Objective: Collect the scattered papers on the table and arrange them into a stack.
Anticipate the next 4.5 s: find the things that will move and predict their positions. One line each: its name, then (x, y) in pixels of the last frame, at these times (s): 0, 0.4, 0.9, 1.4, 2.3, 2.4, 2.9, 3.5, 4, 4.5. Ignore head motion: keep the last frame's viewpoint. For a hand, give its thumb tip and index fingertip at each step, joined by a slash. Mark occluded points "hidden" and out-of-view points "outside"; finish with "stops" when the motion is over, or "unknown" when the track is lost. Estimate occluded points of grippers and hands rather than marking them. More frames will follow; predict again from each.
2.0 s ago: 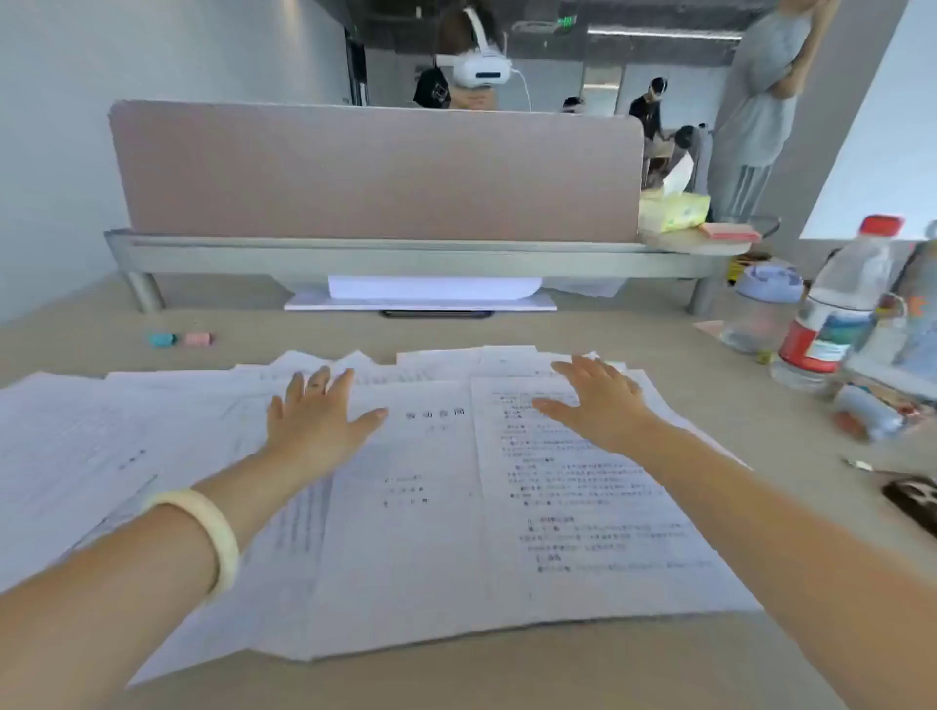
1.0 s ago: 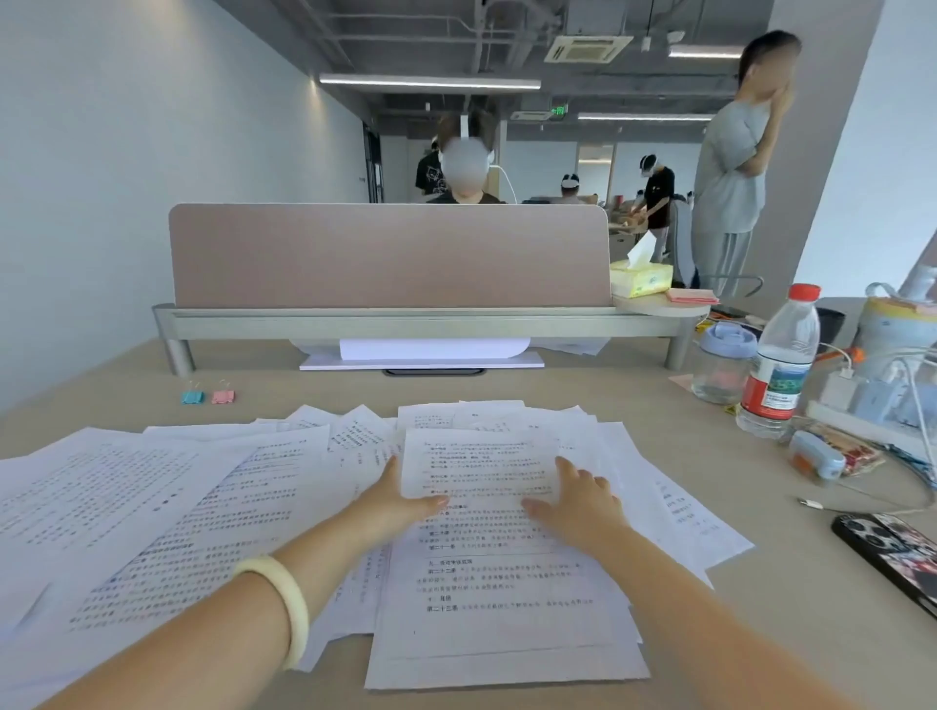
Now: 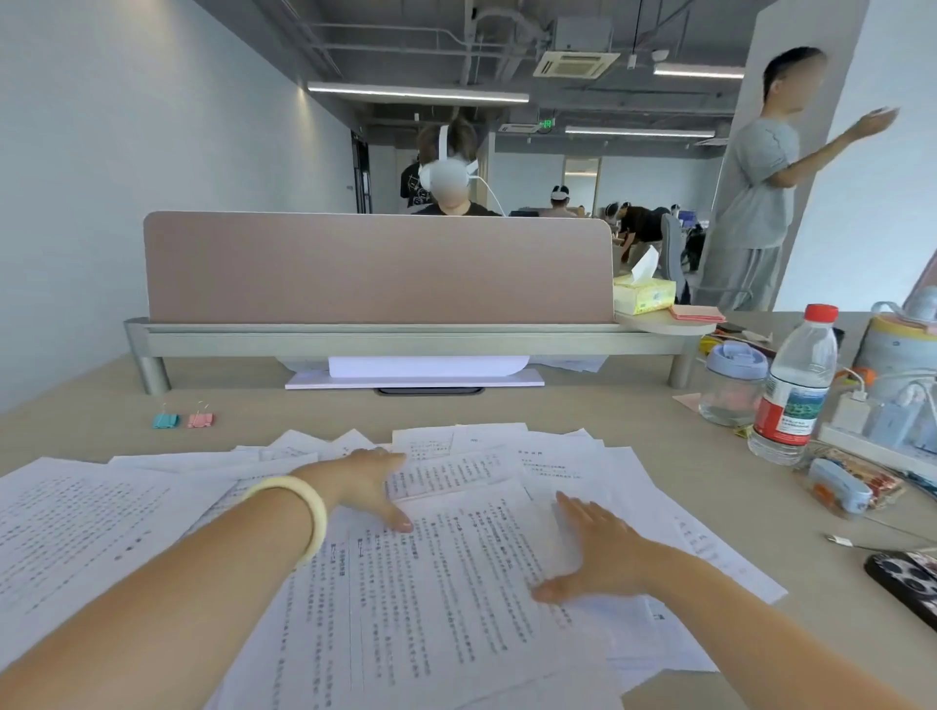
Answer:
stack of printed papers: (410, 600) (405, 613) (415, 631) (449, 508) (574, 549) (572, 548) (581, 492) (565, 539) (672, 461) (568, 391)
left hand: (415, 525)/(406, 454) (423, 523)/(408, 486) (404, 557)/(405, 520) (392, 474)/(389, 442) (508, 513)/(486, 476) (486, 504)/(469, 470) (436, 465)/(385, 450) (465, 514)/(445, 473) (468, 523)/(436, 481) (393, 372)/(383, 365)
right hand: (533, 599)/(557, 489) outside/(475, 539) (530, 687)/(523, 518) (594, 490)/(626, 472) (604, 513)/(610, 501) (613, 513)/(602, 497) (626, 488)/(612, 465) (607, 505)/(612, 491) (734, 410)/(722, 407) (639, 384)/(626, 374)

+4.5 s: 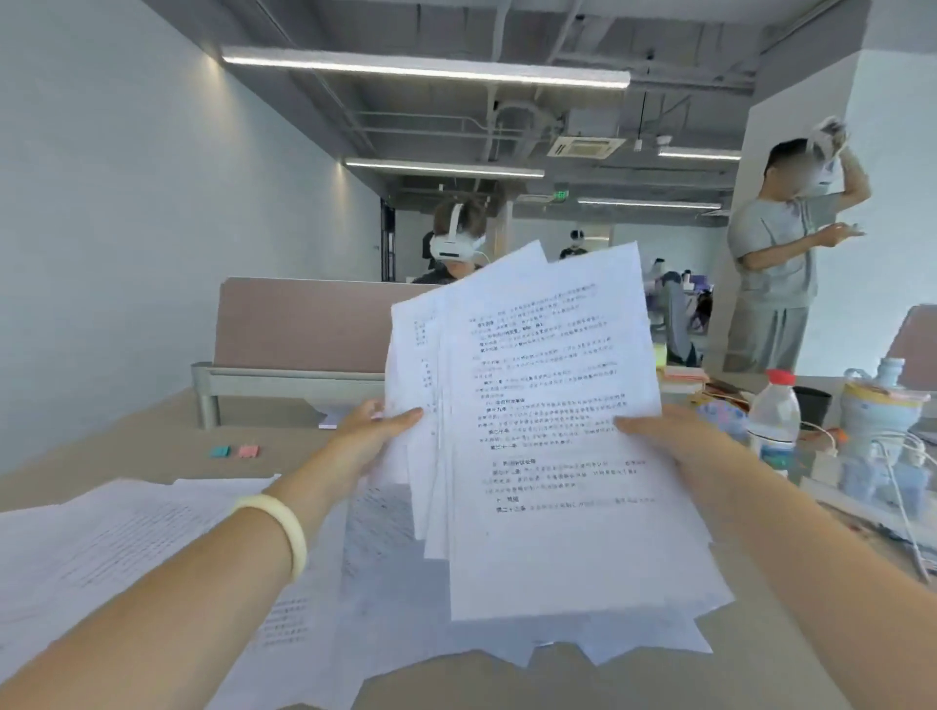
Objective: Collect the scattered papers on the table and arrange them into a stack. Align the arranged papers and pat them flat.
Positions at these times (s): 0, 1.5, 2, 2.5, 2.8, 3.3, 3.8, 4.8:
stack of printed papers: (556, 432) (433, 587) (459, 557) (460, 570) (450, 569) (470, 415) (446, 444) (450, 424)
left hand: (421, 411)/(411, 407) (408, 682)/outside (364, 507)/(327, 504) (394, 535)/(403, 498) (390, 539)/(395, 503) (392, 412)/(393, 398) (398, 412)/(394, 400) (397, 457)/(391, 436)
right hand: (611, 427)/(603, 420) (479, 552)/(479, 534) (521, 557)/(510, 536) (510, 539)/(495, 515) (496, 551)/(479, 526) (505, 424)/(496, 400) (486, 406)/(487, 385) (497, 440)/(498, 428)

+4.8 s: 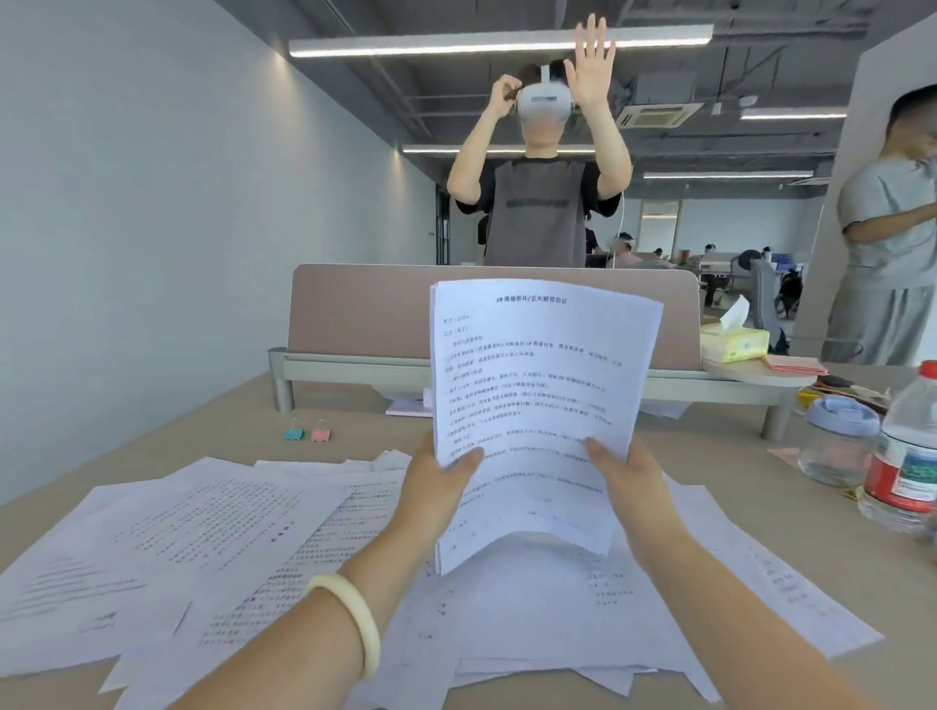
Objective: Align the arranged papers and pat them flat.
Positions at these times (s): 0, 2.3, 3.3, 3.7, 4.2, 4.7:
stack of printed papers: (534, 417) (227, 525) (280, 593) (314, 566) (231, 531) (142, 601)
white printed sheet: (73, 600) (73, 600) (73, 600) (70, 555) (46, 606) hidden
left hand: (478, 451)/(470, 428) (157, 521)/(153, 517) (189, 577)/(194, 568) (172, 553)/(143, 537) (38, 557)/outside (57, 593)/(28, 618)
right hand: (589, 437)/(588, 424) (277, 541)/(307, 504) (360, 509)/(385, 493) (378, 528)/(378, 492) (309, 506)/(302, 485) (219, 535)/(256, 503)

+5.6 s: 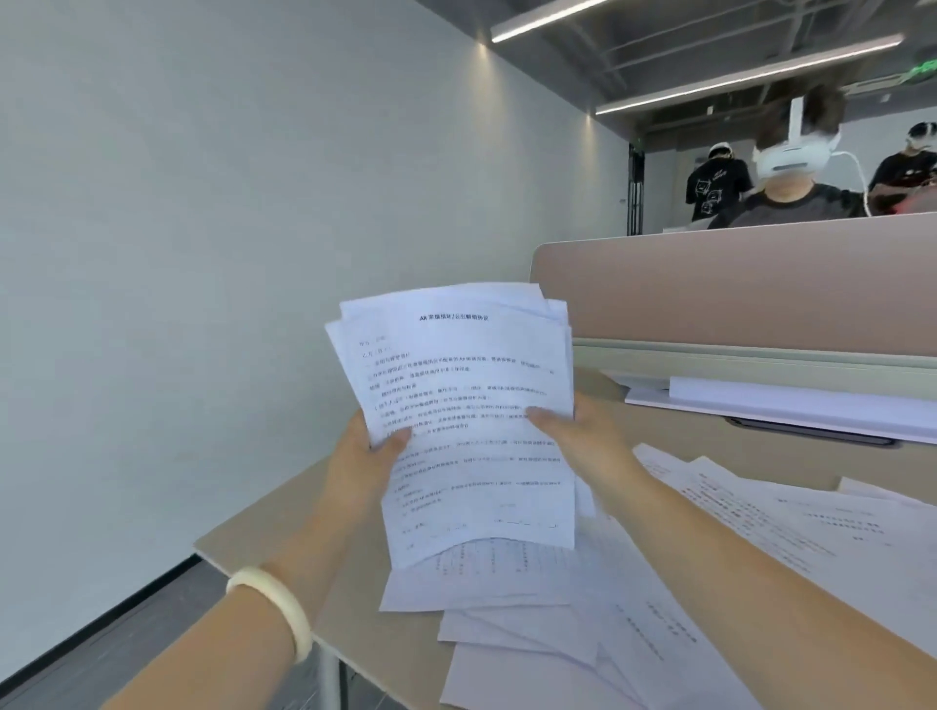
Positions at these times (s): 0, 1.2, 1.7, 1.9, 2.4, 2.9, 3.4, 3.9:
stack of printed papers: (468, 425) (461, 492) (518, 540) (543, 545) (602, 494) (608, 370) (612, 386) (612, 396)
left hand: (415, 423)/(402, 395) (428, 444)/(438, 432) (477, 477)/(483, 471) (497, 483)/(498, 480) (555, 446)/(557, 433) (530, 371)/(538, 357) (576, 377)/(563, 364) (530, 339)/(538, 334)
right hand: (524, 405)/(521, 389) (683, 459)/(685, 489) (611, 505)/(640, 499) (629, 513)/(652, 474) (652, 387)/(627, 368) (682, 373)/(667, 359) (680, 349)/(684, 341) (683, 327)/(673, 319)

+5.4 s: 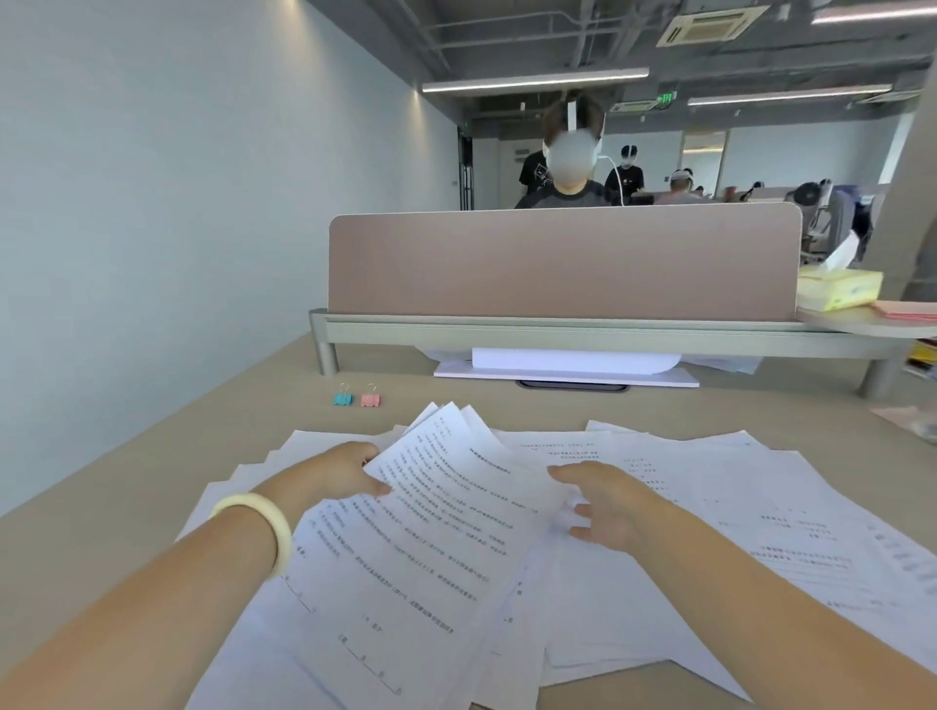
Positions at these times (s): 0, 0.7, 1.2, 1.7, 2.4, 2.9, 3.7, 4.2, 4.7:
stack of printed papers: (410, 556) (364, 551) (348, 536) (392, 542) (387, 517) (376, 406) (372, 392) (332, 546) (338, 544)
small bunch of printed sheets: hidden (490, 555) (500, 506) (443, 310) hidden hidden hidden hidden hidden
left hand: (390, 483)/(383, 478) (311, 487)/(302, 475) (295, 488)/(290, 472) (334, 490)/(337, 483) (346, 479)/(344, 443) (320, 399)/(303, 371) (318, 427)/(300, 396) (255, 538)/(247, 518) (268, 550)/(250, 509)
right hand: (543, 472)/(549, 462) (497, 500)/(511, 474) (531, 450)/(522, 433) (542, 255)/(535, 210) (425, 449)/(467, 425) (431, 363)/(431, 336) (423, 389)/(429, 367) (389, 501)/(417, 498) (398, 510)/(416, 489)

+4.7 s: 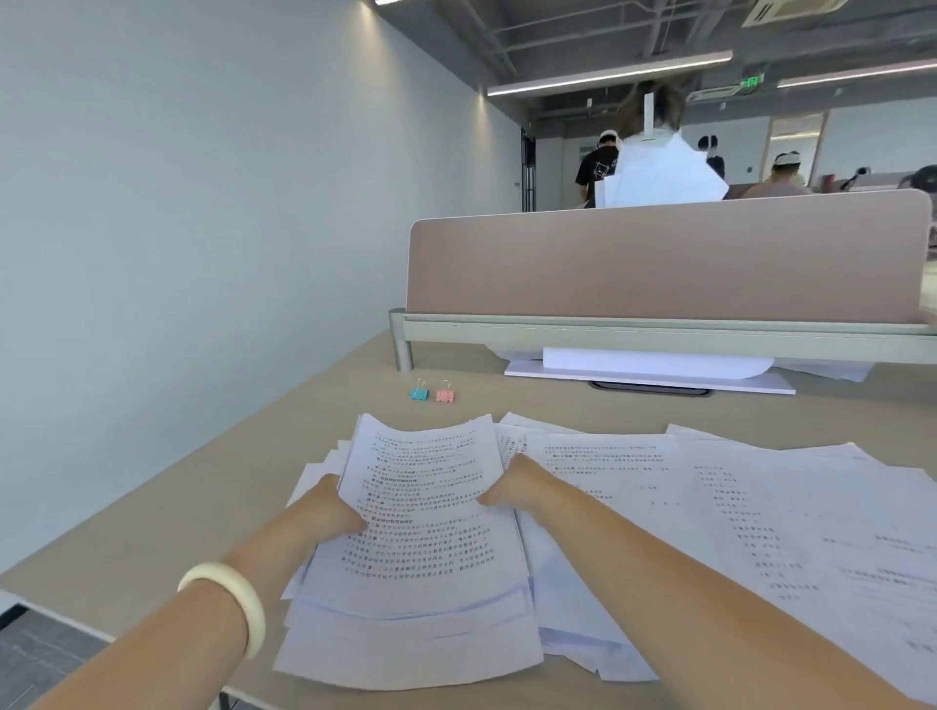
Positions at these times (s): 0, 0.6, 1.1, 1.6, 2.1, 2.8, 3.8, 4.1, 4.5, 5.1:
stack of printed papers: (422, 527) (573, 463) (618, 447) (615, 388) (614, 380) (593, 388) (599, 405) (592, 403) (669, 554) (744, 543)
left hand: (362, 526)/(344, 488) (441, 466)/(421, 458) (548, 447)/(542, 456) (570, 350)/(555, 337) (566, 347)/(554, 330) (562, 389)/(545, 362) (555, 388)/(551, 371) (551, 386)/(540, 376) (580, 504)/(573, 489) (608, 508)/(586, 480)
right hand: (478, 499)/(493, 481) (641, 476)/(613, 452) (694, 465)/(667, 420) (659, 343)/(661, 311) (687, 338)/(711, 328) (683, 172)/(690, 202) (652, 286)/(665, 240) (662, 425)/(646, 403) (720, 517)/(725, 494) (810, 512)/(810, 459)

